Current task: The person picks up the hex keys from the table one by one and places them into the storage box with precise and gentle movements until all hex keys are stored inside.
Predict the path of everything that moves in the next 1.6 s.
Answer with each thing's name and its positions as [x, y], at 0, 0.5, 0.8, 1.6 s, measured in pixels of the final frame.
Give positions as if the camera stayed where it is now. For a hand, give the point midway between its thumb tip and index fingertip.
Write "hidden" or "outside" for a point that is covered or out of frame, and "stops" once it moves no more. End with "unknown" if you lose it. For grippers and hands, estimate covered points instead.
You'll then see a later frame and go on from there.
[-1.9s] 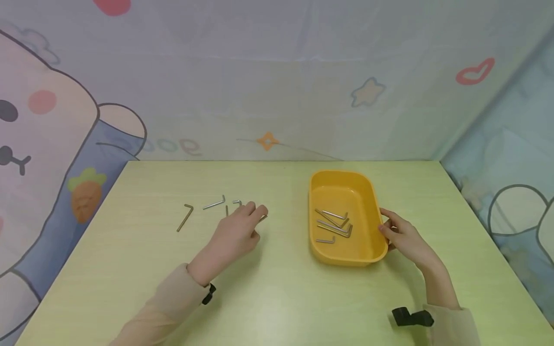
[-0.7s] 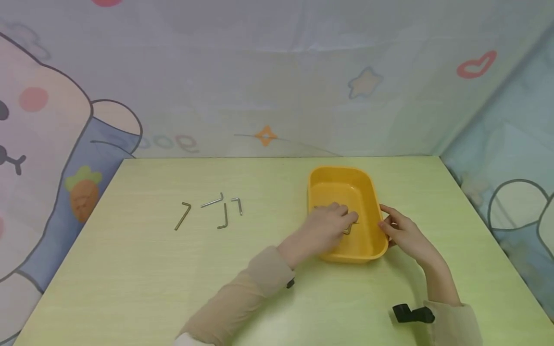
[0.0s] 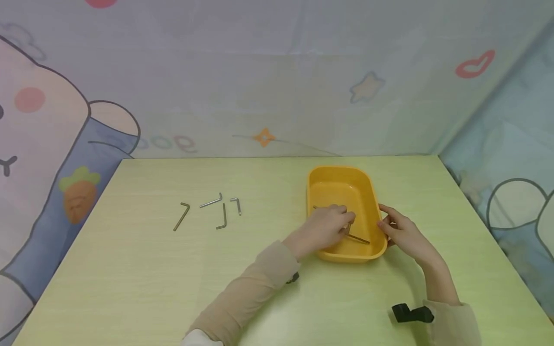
long dark hex key: [357, 238] [350, 251] stops
left hand: [341, 223] [327, 223] [310, 224] [232, 211]

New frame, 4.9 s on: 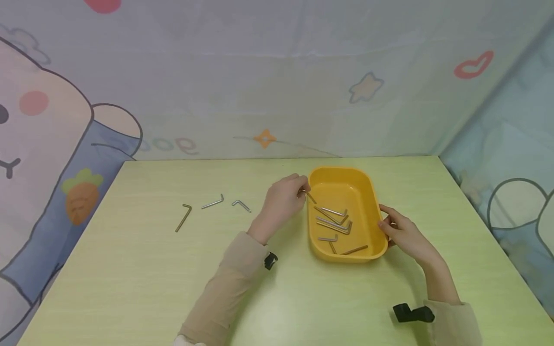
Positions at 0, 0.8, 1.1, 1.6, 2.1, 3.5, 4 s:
medium steel hex key: [310, 196] hidden hidden [324, 196] stops
left hand: [300, 192] [322, 189] [321, 190] [311, 192] [281, 198] [247, 202] [251, 203]

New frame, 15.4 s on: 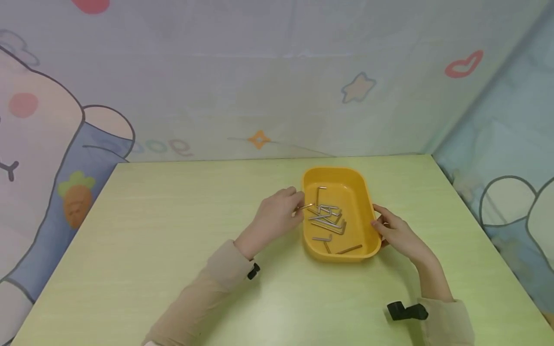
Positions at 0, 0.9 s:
left hand: [295, 210] [328, 217]

